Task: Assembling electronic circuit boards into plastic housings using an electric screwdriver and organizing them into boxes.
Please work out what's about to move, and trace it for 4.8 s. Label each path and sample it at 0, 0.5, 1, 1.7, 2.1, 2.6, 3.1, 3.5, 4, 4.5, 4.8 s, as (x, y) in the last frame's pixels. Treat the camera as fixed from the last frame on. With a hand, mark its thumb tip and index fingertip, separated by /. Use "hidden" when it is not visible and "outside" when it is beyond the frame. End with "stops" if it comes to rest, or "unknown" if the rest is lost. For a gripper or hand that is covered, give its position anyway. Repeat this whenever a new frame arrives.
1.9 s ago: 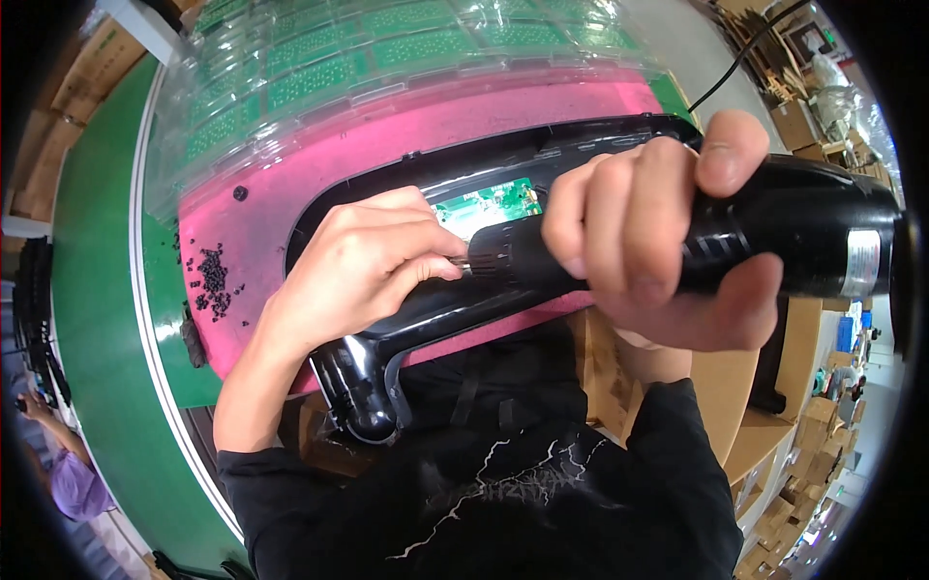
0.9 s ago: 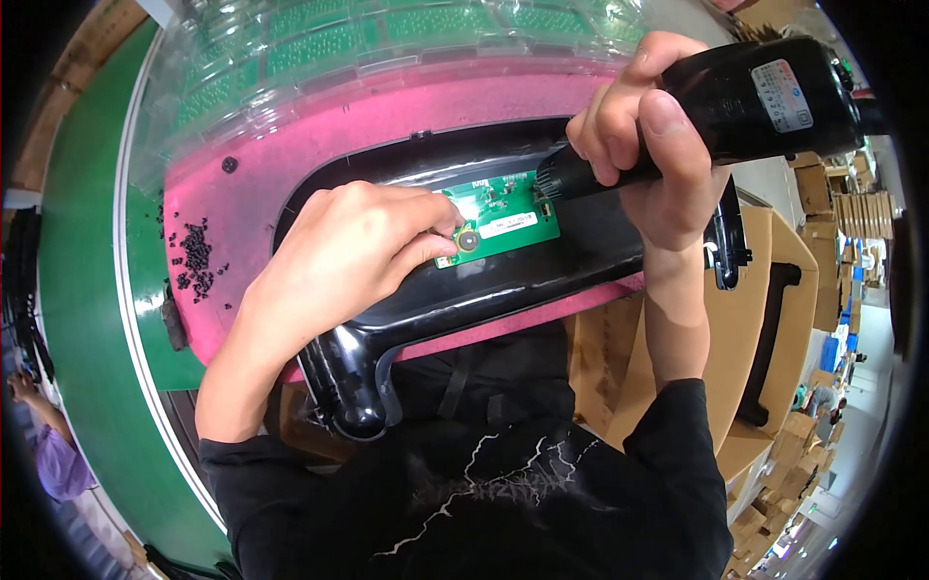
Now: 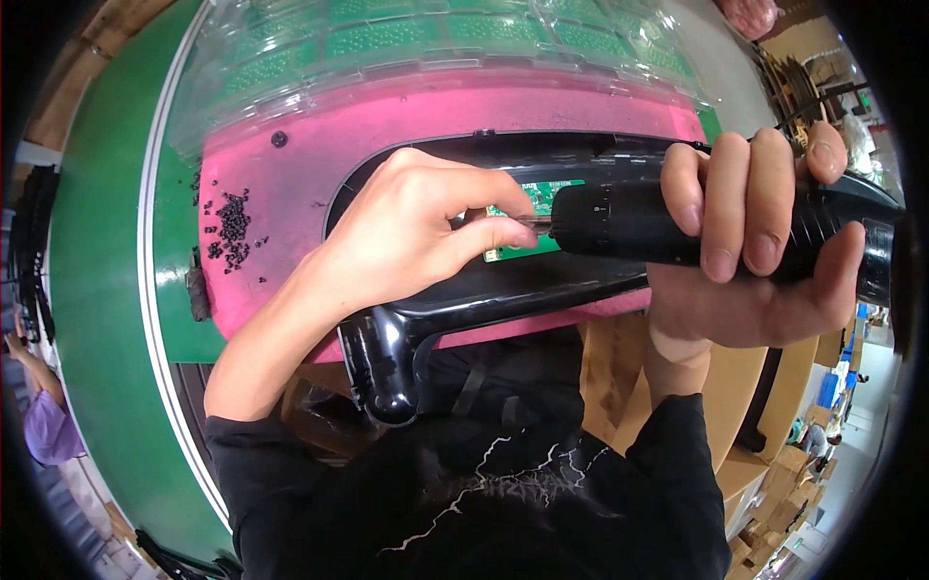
black electric screwdriver: (711, 228) (717, 178) (702, 147) (661, 100) (706, 212) (725, 238) (741, 266) (732, 257) (720, 270) (704, 229) (675, 229)
left hand: (516, 235)/(516, 217) (498, 207)/(502, 178) (484, 157)/(482, 143) (478, 177)/(477, 165) (492, 210)/(496, 187) (509, 218)/(514, 201) (512, 224)/(522, 208) (491, 225)/(495, 206) (491, 241)/(486, 220) (490, 178)/(468, 178) (496, 188)/(482, 179)
right hand: (855, 254)/(831, 168) (808, 148)/(752, 86) (678, 115)/(639, 59) (567, 108)/(555, 64) (850, 252)/(814, 126) (851, 304)/(834, 180) (861, 352)/(863, 245) (828, 319)/(804, 179) (815, 329)/(787, 200) (698, 242)/(654, 151) (613, 293)/(599, 169)

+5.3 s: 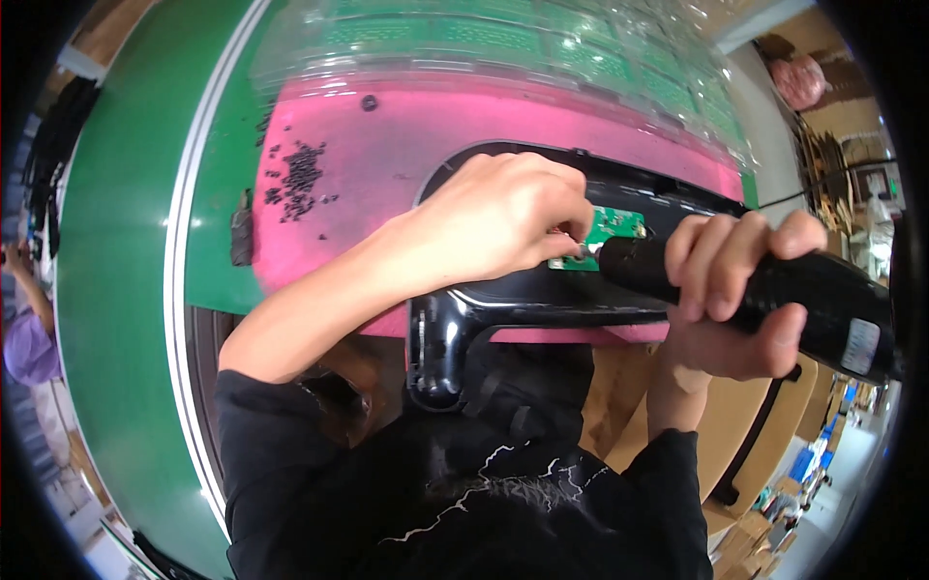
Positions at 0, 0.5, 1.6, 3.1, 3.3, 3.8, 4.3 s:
black electric screwdriver: (748, 287) (782, 304) (773, 258) (672, 119) stops
black plastic housing with circuit board: (598, 273) (598, 273) (598, 273) (205, 60) (144, 60) (80, 206) (96, 258)
black plastic housing: (755, 432) (755, 432) (755, 432) (746, 414) (735, 427) (745, 401) (738, 375)
left hand: (570, 247)/(568, 228) (587, 266)/(611, 222) (573, 195)/(565, 144) (98, 215)/(112, 181) (71, 191)/(88, 171) (63, 221)/(75, 221) (80, 173)/(80, 157)
right hand: (795, 343)/(783, 233) (832, 346)/(827, 256) (758, 251)/(756, 198) (726, 425)/(738, 433) (714, 436)/(720, 443) (718, 444)/(734, 462) (719, 438)/(735, 441)

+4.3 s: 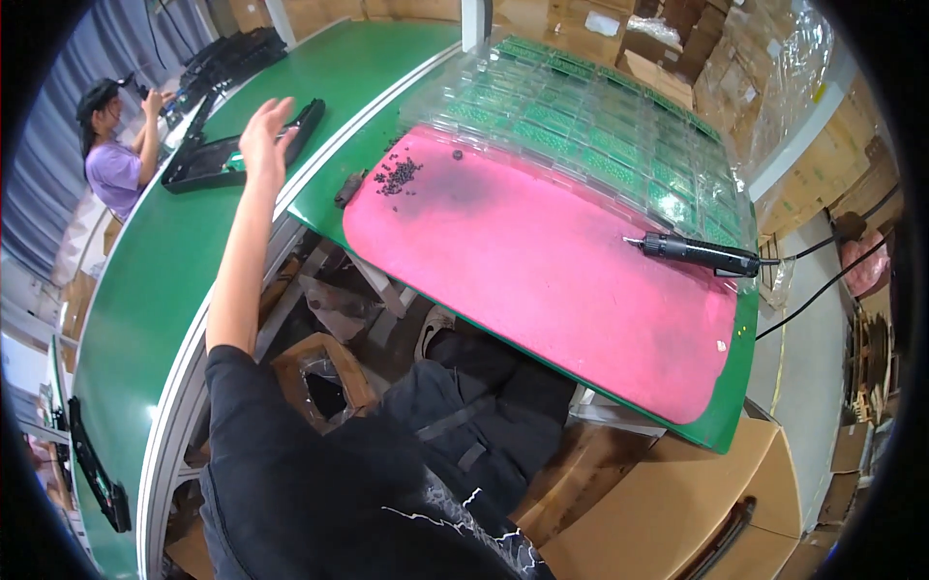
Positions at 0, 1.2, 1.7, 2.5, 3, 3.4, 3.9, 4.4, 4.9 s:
black plastic housing: (723, 542) (629, 349) (576, 293) (519, 259) stops
green circuit board: hidden hidden hidden (575, 122) (579, 230) (560, 249) (525, 268) (516, 250) (511, 249)
left hand: (270, 112)/(270, 103) (595, 280)/(615, 243) (547, 235)/(555, 228) (532, 157)/(549, 106) (523, 227)/(565, 188) (510, 238)/(551, 203) (477, 259)/(512, 234) (469, 250)/(502, 220) (465, 248)/(498, 218)
right hand: outside (625, 406)/(608, 427) (609, 121)/(611, 100) (598, 118)/(593, 111) (625, 242)/(637, 222) (607, 262)/(624, 246) (547, 306)/(574, 273) (540, 291)/(563, 258) (535, 291)/(556, 255)

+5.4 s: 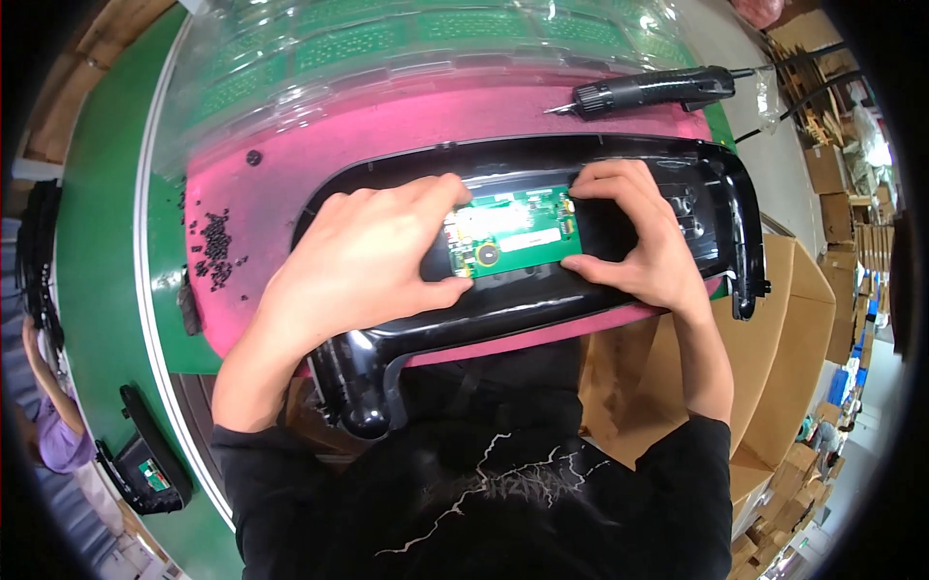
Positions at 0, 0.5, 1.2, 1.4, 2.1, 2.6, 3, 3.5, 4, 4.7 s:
black electric screwdriver: (650, 91) (650, 91) (639, 47) (670, 59) (794, 237) (735, 194) (710, 145) (723, 136) (714, 135) (701, 141)
green circuit board: (512, 232) (524, 215) stops
left hand: (448, 277)/(453, 200) (329, 219)/(285, 173) (246, 248)/(243, 235) (252, 223)/(249, 207) (493, 174)/(506, 168) (509, 201)/(512, 173) (511, 197)/(518, 174) (504, 220)/(509, 209) (491, 228)/(495, 212) (500, 211)/(499, 200)
right hand: (579, 258)/(584, 195) (620, 227)/(627, 147) (679, 21)/(697, 18) (740, 10)/outside unknown

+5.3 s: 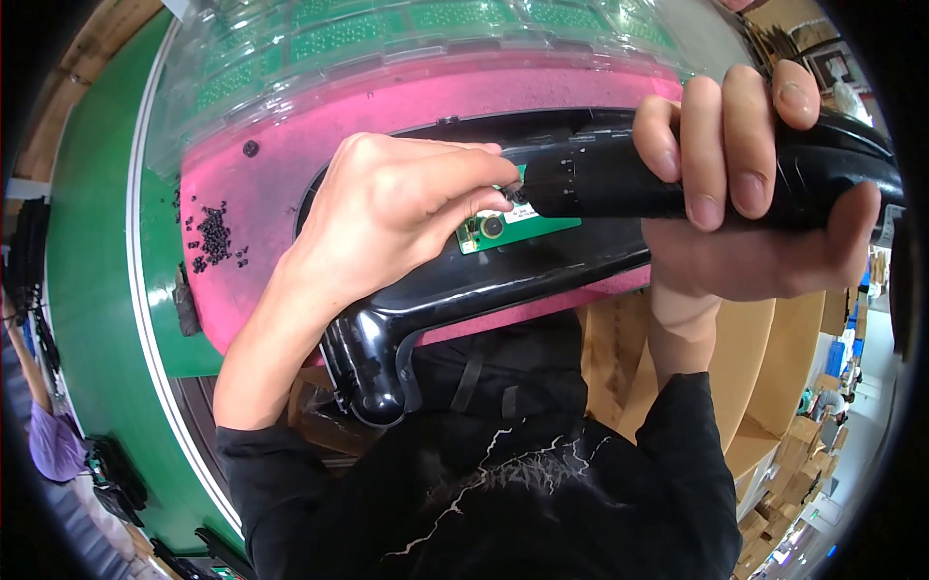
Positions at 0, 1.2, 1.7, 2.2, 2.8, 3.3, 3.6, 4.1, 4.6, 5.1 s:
black electric screwdriver: (704, 171) (622, 118) (622, 101) (703, 173) (685, 182) (649, 179) (705, 230) (734, 248) (746, 177) (726, 166)
left hand: (500, 183)/(504, 166) (432, 154)/(423, 143) (422, 166)/(431, 146) (479, 189)/(480, 170) (464, 149)/(471, 134) (471, 187)/(470, 165) (491, 212)/(510, 181) (510, 230)/(534, 205) (474, 173)/(442, 95) (431, 149)/(426, 124)
right hand: (879, 278)/(806, 124) (732, 157)/(520, 54) (590, 108)/(483, 71) unknown

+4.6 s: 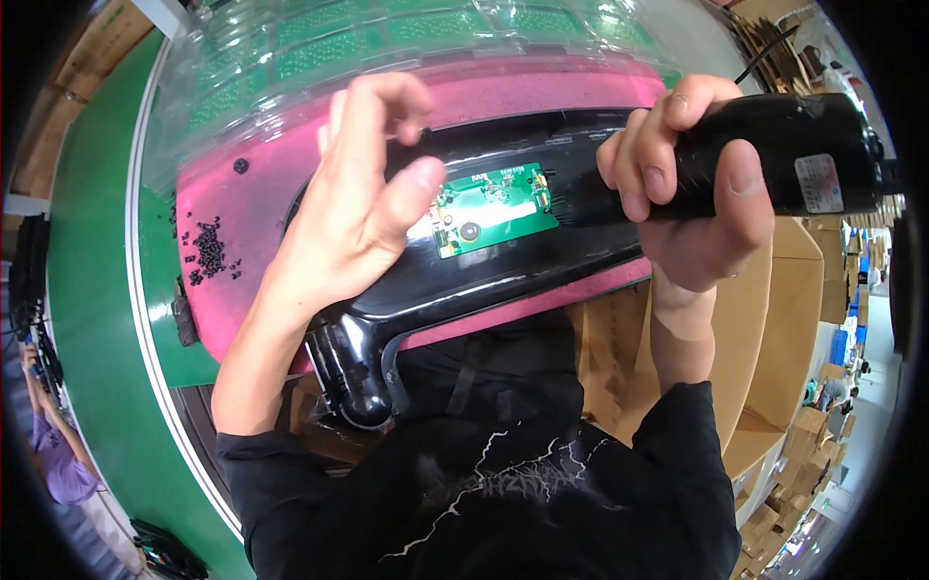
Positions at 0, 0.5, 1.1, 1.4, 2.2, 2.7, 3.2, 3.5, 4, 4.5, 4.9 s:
black electric screwdriver: (718, 159) (699, 151) (650, 107) (608, 70) stops
black plastic housing: (511, 236) (511, 236) (511, 236) (511, 236) (515, 173) (543, 187) (78, 299) (94, 357) (86, 378) stops
green circuit board: (493, 210) (493, 210) (493, 210) (493, 210) (438, 187) (462, 196) (90, 338) (94, 375) (90, 389) stops
large open cardboard box: (733, 351) (733, 351) (733, 351) (733, 351) (767, 365) (768, 360) hidden hidden hidden hidden hidden
small dark utility knife: (184, 316) (184, 316) (184, 316) (184, 316) (184, 316) (184, 316) (184, 316) (184, 316) (184, 316) (177, 284) (170, 268)
left hand: (445, 173)/(416, 102) (409, 153)/(403, 130) (436, 171)/(436, 155) (431, 175)/(435, 164) (329, 119)/(336, 111) (344, 155)/(329, 140) (124, 425)/(115, 412) (124, 405)/(120, 393) (211, 290)/(183, 279) (179, 271)/(167, 257) (164, 266)/(163, 245)
right hand: (755, 163)/(669, 103) (691, 157)/(620, 114) (675, 38)/(646, 38) (728, 120)/(708, 90) (730, 336)/(759, 345) (668, 341)/(685, 338) (671, 274)/(678, 271) (674, 257)/(683, 249) (682, 333)/(701, 321) (630, 339)/(639, 319) (611, 350)/(620, 332)

